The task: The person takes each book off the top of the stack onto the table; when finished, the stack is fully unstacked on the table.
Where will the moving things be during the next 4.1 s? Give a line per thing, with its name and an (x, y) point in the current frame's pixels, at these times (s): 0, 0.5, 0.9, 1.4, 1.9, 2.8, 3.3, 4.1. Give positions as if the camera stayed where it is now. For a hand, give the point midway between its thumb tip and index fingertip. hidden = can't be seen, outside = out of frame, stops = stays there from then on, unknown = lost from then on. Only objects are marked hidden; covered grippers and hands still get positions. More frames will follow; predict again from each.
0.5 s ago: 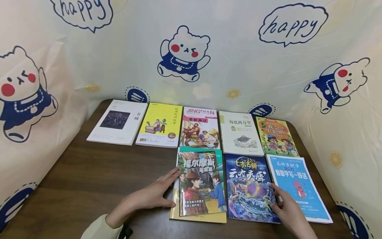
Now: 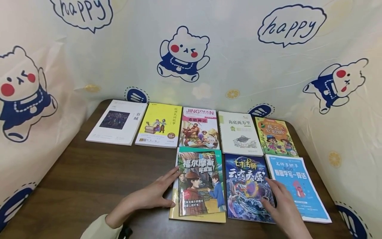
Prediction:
Sherlock Holmes book with two cartoon detectives: (200, 182) (200, 182) (200, 182) (200, 182) (198, 182) (193, 183) (194, 185) (175, 176)
right hand: (257, 190) (224, 189) (215, 189) (214, 194) (213, 195) stops

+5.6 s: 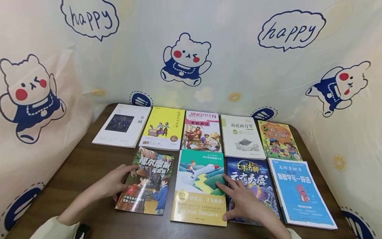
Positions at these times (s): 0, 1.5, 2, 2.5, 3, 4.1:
green and yellow book with flying goose: (200, 186) (200, 186) (198, 186) (198, 185) (193, 185) (152, 166)
left hand: (128, 178) (176, 192) (174, 188) (180, 186) (175, 185) (133, 171)

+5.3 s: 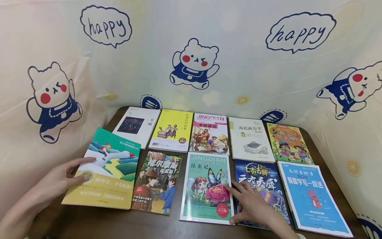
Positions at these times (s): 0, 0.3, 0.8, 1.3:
green and yellow book with flying goose: (107, 168) (102, 172) (101, 179) (105, 179)
left hand: (88, 168) (84, 171) (80, 180) (85, 181)

